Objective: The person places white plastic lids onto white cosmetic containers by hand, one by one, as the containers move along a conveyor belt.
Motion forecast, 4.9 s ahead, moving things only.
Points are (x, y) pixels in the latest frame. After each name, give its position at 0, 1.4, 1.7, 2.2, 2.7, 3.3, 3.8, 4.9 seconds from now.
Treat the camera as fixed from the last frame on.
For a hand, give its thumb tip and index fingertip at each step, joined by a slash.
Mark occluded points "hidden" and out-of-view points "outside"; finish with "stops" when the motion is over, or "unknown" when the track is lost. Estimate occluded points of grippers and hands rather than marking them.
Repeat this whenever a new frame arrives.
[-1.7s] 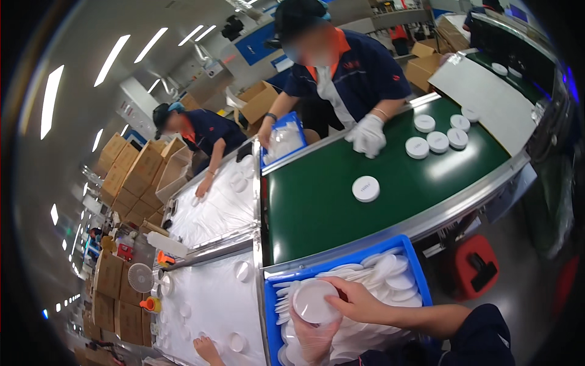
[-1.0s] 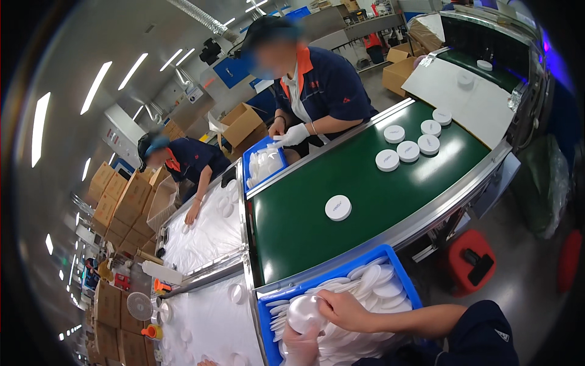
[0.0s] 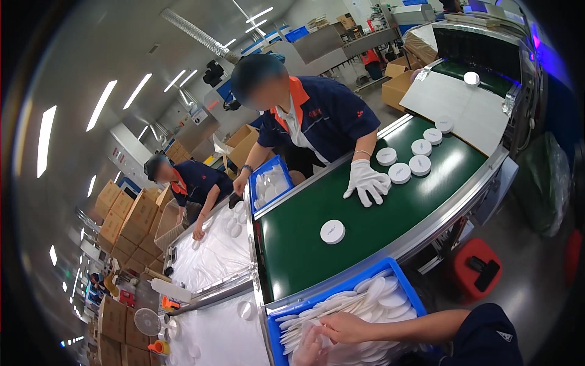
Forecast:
white plastic lid: (333, 231) (303, 220) (262, 239) (276, 259) (284, 260) (285, 251) (290, 256) (286, 248)
thin white liner disc: hidden (314, 244) (299, 262) (312, 268) (319, 273) (316, 268) (319, 270) (316, 260)
left hand: (315, 343)/(312, 330) (293, 242)/(307, 236) (281, 256)/(302, 248) (309, 261)/(309, 257) (310, 263)/(314, 261) (307, 262)/(313, 263) (311, 264)/(315, 265) (321, 263)/(310, 253)
right hand: (316, 330)/(324, 330) (319, 244)/(320, 250) (308, 261)/(314, 263) (319, 261)/(321, 258) (319, 261)/(325, 260) (317, 261)/(321, 255) (321, 260)/(327, 261) (325, 258)/(325, 249)

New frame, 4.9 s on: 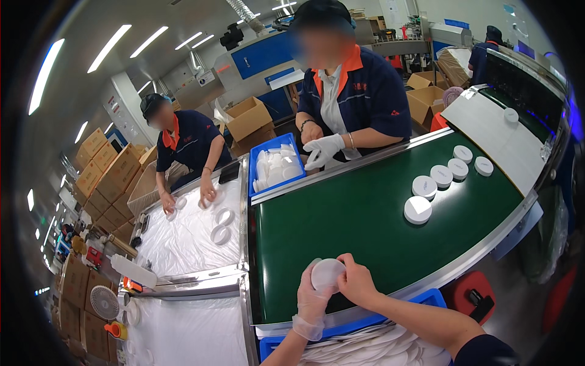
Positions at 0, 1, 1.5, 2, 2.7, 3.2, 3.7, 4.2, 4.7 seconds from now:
white plastic lid: (328, 275) (316, 283) (316, 282) (315, 281) (320, 278) (322, 284) (327, 264) (317, 276) (203, 313)
thin white liner disc: (328, 275) (316, 283) (316, 282) (315, 281) (320, 278) (322, 284) (327, 264) (317, 276) (203, 313)
left hand: (334, 281)/(321, 266) (314, 275)/(314, 272) (303, 277)/(314, 272) (301, 274)/(311, 269) (309, 275)/(314, 267) (310, 275)/(316, 271) (340, 285)/(333, 273) (334, 287)/(329, 286) (214, 312)/(210, 313)
right hand: (340, 275)/(340, 264) (330, 281)/(333, 272) (326, 285)/(332, 274) (322, 287)/(330, 278) (323, 278)/(332, 273) (329, 275)/(331, 273) (339, 263)/(343, 260) (327, 273)/(331, 270) outside/(312, 362)

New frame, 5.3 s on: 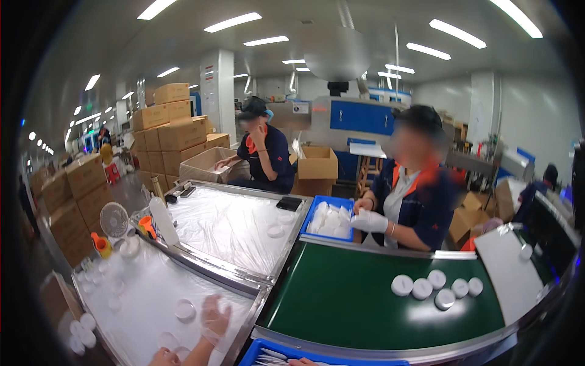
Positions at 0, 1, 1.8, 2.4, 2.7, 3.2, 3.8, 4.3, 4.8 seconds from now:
white plastic lid: (445, 299) (445, 299) (445, 299) (445, 299) (445, 299) (445, 299) (419, 301) (407, 306) (370, 331)
thin white liner disc: hidden (322, 353) (321, 357) (315, 357) (314, 357) (295, 350) (305, 337) (312, 328) (326, 322)
left hand: (230, 308)/(220, 295) (325, 340)/(322, 338) (324, 341)/(319, 341) (322, 343)/(318, 342) (321, 341)/(316, 341) (322, 324)/(318, 323) (397, 300)/(399, 278) (355, 283)/(359, 276) (326, 326)/(324, 317)
right hand: outside (335, 346)/(336, 349) (332, 350)/(334, 352) (328, 352)/(330, 353) (326, 351)/(327, 351) (308, 347)/(309, 348) (289, 331)/(287, 326) (297, 334)/(297, 332) (335, 324)/(336, 326)

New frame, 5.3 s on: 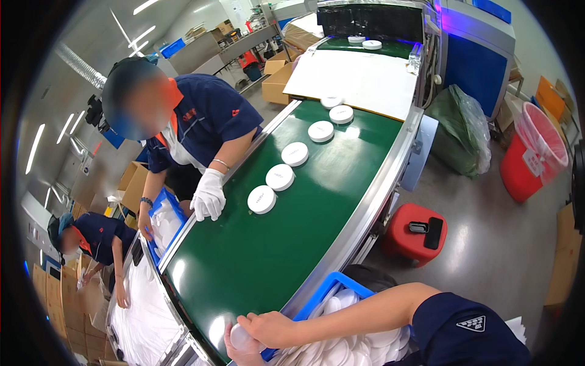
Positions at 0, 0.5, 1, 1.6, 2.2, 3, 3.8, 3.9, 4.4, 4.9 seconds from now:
white plastic lid: (245, 337) (244, 320) hidden hidden hidden hidden hidden hidden hidden hidden
white plastic lid: (280, 177) (280, 177) (280, 177) (280, 177) (212, 295) (240, 323) hidden hidden hidden hidden
white plastic lid: (321, 131) (321, 131) (321, 131) (321, 131) (321, 131) (321, 131) (321, 131) (321, 131) (279, 173) (232, 278)
thin white liner disc: (245, 337) (230, 325) hidden hidden hidden hidden hidden hidden hidden hidden
thin white liner disc: hidden hidden hidden hidden (222, 312) (230, 330) hidden hidden hidden hidden
left hand: (246, 334)/(242, 324) (250, 341)/(236, 333) (213, 349)/(204, 339) (254, 254)/(242, 239) (183, 306)/(202, 291) (242, 330)/(217, 328) (211, 324)/(196, 315) (208, 320)/(193, 310) (275, 179)/(258, 163) (199, 270)/(208, 268)
right hand: (253, 330)/(250, 323) (237, 328)/(243, 323) outside outside (225, 310)/(229, 310) (239, 334)/(242, 326) outside outside outside outside

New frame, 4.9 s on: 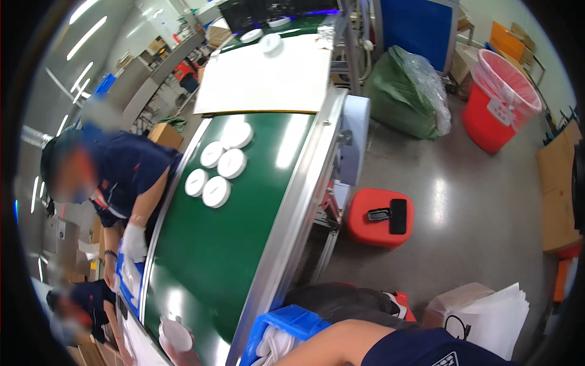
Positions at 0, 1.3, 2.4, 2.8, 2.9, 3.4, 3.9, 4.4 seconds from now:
white plastic lid: (176, 335) outside outside outside outside outside outside outside
thin white liner disc: hidden hidden hidden hidden hidden hidden outside (231, 332)
left hand: (161, 323)/(172, 316) outside/(189, 361) outside/(189, 359) outside/(189, 359) outside/(189, 359) outside/(197, 353) outside/(196, 352) outside
right hand: outside outside outside outside outside outside (227, 356)/(227, 357) (210, 315)/(220, 318)

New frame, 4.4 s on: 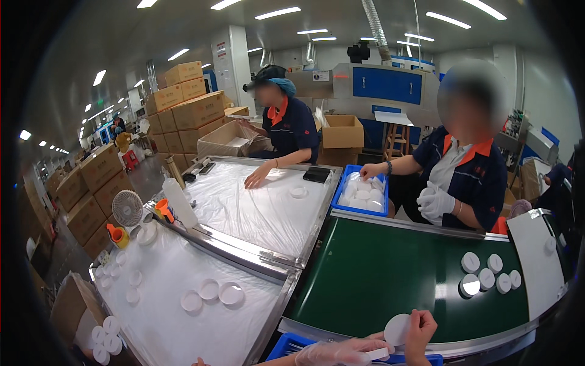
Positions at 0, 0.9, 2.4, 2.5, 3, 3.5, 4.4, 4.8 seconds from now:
white plastic lid: (375, 353) (373, 346) (363, 327) (366, 329) (369, 342) (362, 320) (366, 328) (348, 301)
thin white liner disc: (399, 330) (383, 333) (364, 328) (366, 329) (369, 342) (362, 320) (366, 328) (348, 301)
left hand: (380, 359)/(394, 354) (385, 345)/(388, 351) (368, 330)/(364, 314) (369, 331)/(365, 315) (370, 340)/(372, 328) (361, 322)/(353, 296) (375, 345)/(375, 335) (357, 320)/(356, 315)
right hand: (416, 311)/(412, 318) (389, 330)/(390, 318) (373, 337)/(377, 338) (378, 339)/(381, 339) (379, 343)/(382, 332) (368, 323)/(372, 313) (375, 335)/(376, 327) (382, 341)/(377, 339)

